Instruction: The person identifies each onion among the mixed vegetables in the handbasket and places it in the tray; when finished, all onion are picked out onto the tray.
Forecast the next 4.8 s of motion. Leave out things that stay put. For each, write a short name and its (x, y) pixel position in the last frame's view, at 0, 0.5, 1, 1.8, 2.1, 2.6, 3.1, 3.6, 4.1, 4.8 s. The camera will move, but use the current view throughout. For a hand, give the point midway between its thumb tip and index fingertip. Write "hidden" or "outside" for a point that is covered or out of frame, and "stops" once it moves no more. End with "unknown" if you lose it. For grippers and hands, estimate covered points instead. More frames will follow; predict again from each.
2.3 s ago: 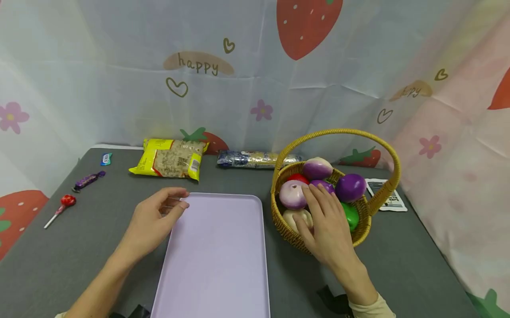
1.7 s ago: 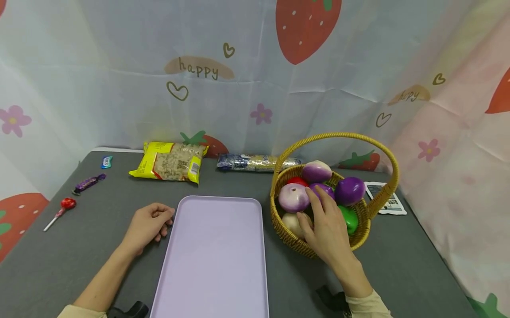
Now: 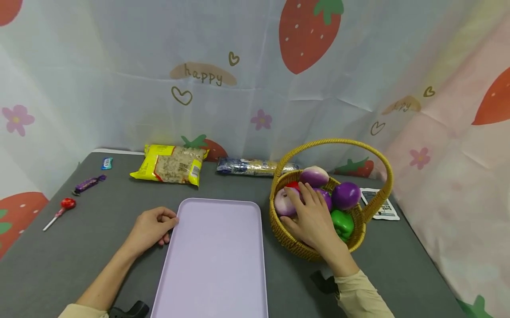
large purple onion with pale base: (286, 202) (294, 198) (272, 226) (224, 279) (206, 295) (178, 304) (183, 301) (182, 300) (181, 296) (181, 296)
right hand: (280, 200) (282, 199) (266, 228) (217, 279) (199, 294) (174, 307) (178, 302) (177, 302) (189, 279) (305, 179)

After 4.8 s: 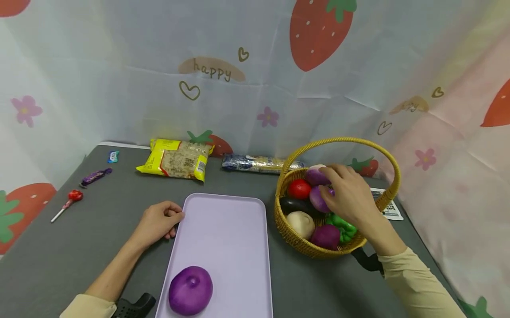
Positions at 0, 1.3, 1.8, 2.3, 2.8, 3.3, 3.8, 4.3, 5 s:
dark purple onion: hidden (349, 190) (303, 208) (244, 276) (228, 288) stops
right hand: (312, 178) (339, 187) (297, 206) (243, 270) (230, 282) (225, 284) (224, 285) (223, 285) (228, 275)

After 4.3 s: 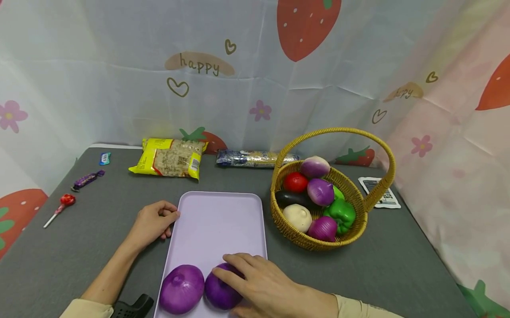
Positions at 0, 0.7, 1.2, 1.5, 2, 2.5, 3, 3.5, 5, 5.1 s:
white and purple onion: (315, 168) (315, 168) (315, 168) (315, 168) (312, 168) (313, 168) (308, 166) (301, 196) (249, 248) (250, 249)
right hand: (220, 283) (224, 272) (296, 176) (307, 153) (303, 153) (300, 162) (299, 160) (292, 191) (246, 243) (246, 245)

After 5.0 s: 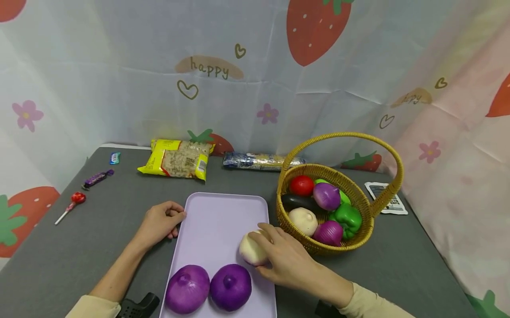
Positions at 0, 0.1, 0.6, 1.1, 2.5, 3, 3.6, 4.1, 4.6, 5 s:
medium light purple onion: (327, 196) (327, 196) (327, 196) (327, 196) (325, 194) (325, 195) (325, 195) (318, 192) (282, 202) (243, 214)
right hand: (251, 245) (251, 247) (253, 247) (252, 248) (311, 177) (311, 189) (313, 190) (306, 186) (274, 196) (238, 211)

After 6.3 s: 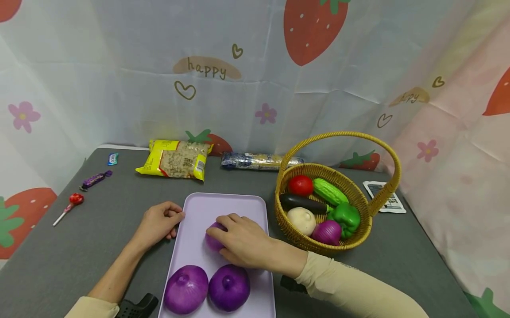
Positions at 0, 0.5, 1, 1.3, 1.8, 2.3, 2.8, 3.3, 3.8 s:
right hand: (214, 236) (216, 233) (218, 231) (217, 232) (225, 225) (289, 213) (314, 221) stops

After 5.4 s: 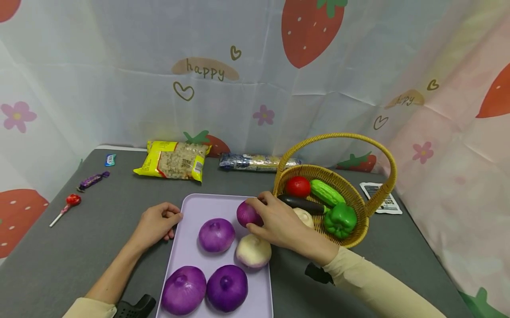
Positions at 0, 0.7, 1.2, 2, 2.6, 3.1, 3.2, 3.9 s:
right hand: (244, 210) (246, 211) (246, 211) (246, 211) (279, 196) (292, 206) (291, 209) (288, 213)

